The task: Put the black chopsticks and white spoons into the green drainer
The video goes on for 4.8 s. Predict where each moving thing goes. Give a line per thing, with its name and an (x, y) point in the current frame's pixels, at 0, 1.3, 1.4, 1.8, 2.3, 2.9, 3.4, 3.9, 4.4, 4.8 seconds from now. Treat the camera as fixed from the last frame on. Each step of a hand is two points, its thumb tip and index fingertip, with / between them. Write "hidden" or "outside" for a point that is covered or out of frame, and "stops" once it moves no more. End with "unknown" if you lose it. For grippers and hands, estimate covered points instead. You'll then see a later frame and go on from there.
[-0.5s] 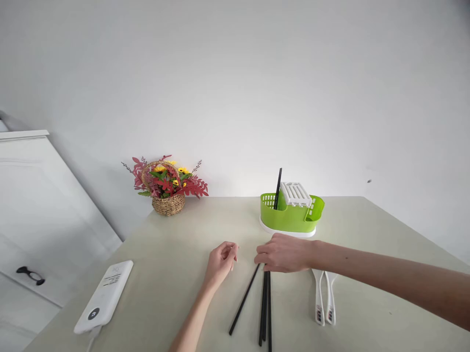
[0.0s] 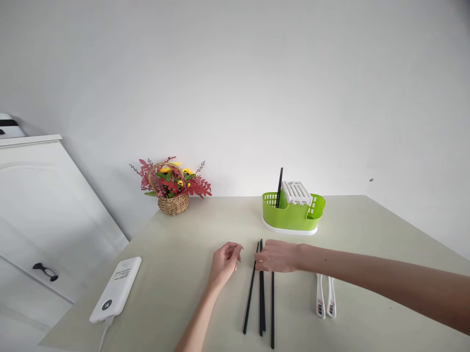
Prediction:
pair of black chopsticks: (261, 286) (252, 235) (252, 233) (252, 229) (251, 225) (244, 234) (247, 219) (280, 179) (278, 192) (279, 190)
left hand: (242, 245)/(242, 251) (243, 243)/(250, 258) (246, 246)/(251, 258) (246, 246)/(244, 261) (247, 247)/(254, 253) (248, 250)/(256, 247) (245, 249)/(248, 246) (238, 246)/(236, 243) (241, 245)/(240, 246) (241, 247)/(242, 250)
right hand: (269, 262)/(267, 268) (262, 220)/(268, 219) (261, 222)/(266, 220) (259, 214)/(263, 213) (254, 210)/(259, 212) (236, 226)/(248, 228) (249, 191)/(255, 199) (286, 154)/(289, 163) (275, 173)/(278, 179) (272, 184)/(267, 182)

